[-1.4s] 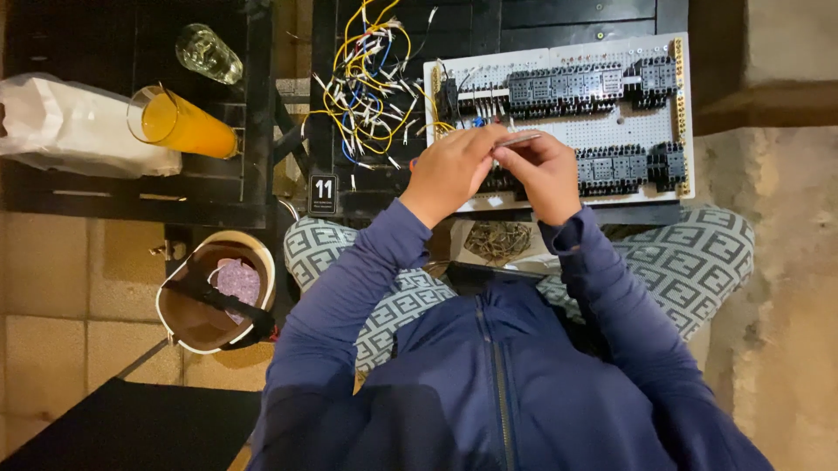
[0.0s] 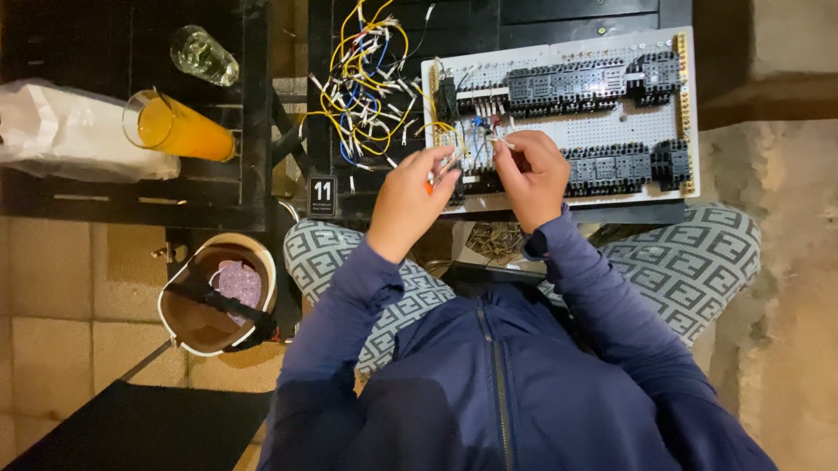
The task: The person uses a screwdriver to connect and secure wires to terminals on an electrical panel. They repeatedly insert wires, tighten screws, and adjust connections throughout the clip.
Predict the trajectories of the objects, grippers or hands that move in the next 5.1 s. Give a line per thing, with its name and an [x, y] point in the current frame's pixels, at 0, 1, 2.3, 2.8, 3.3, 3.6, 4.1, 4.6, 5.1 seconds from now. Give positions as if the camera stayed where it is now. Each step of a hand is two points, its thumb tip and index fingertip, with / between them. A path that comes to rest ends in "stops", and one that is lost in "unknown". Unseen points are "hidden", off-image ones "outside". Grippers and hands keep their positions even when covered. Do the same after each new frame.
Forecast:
orange and blue screwdriver: [433, 181] hidden [479, 408] [469, 396] [452, 377] [437, 359] [365, 189] [439, 80] [459, 83]
short wire with white ends: [482, 141] [493, 146] [475, 111] [472, 115] [471, 114] [473, 110] hidden hidden hidden
left hand: [454, 179]/[456, 154] [480, 158]/[484, 139] [448, 429]/[465, 444] unknown
right hand: [503, 139]/[499, 143] [506, 140]/[502, 132] [476, 113]/[494, 117] [478, 122]/[483, 122] [476, 117]/[485, 117] [475, 111]/[489, 113] [469, 109]/[480, 100] [473, 113]/[480, 101] [463, 101]/[477, 99]

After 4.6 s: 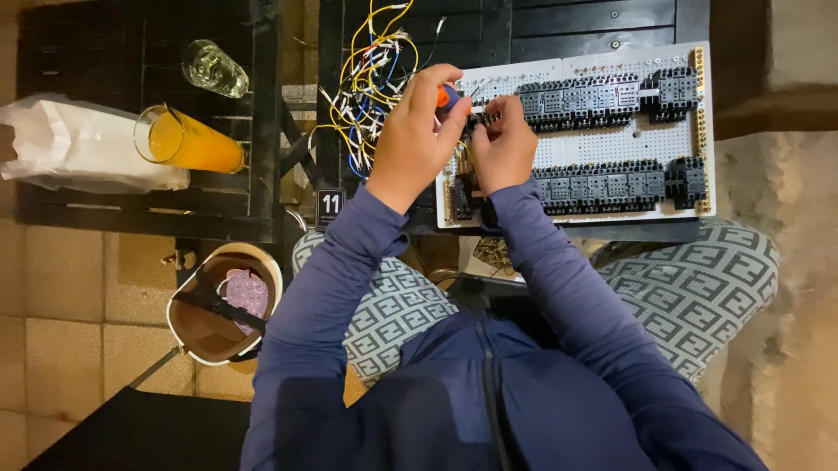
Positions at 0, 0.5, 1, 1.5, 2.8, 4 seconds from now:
orange and blue screwdriver: [448, 98] [468, 102] hidden hidden hidden [475, 98]
left hand: [464, 106]/[457, 78] [479, 104]/[482, 76] [491, 93]/[489, 66] [485, 84]/[490, 54] [491, 95]/[514, 26] [472, 85]/[483, 76]
right hand: [482, 127]/[489, 116] [472, 116]/[486, 114] [478, 118]/[488, 109] [479, 126]/[490, 109] [470, 107]/[494, 105] [485, 120]/[492, 95]

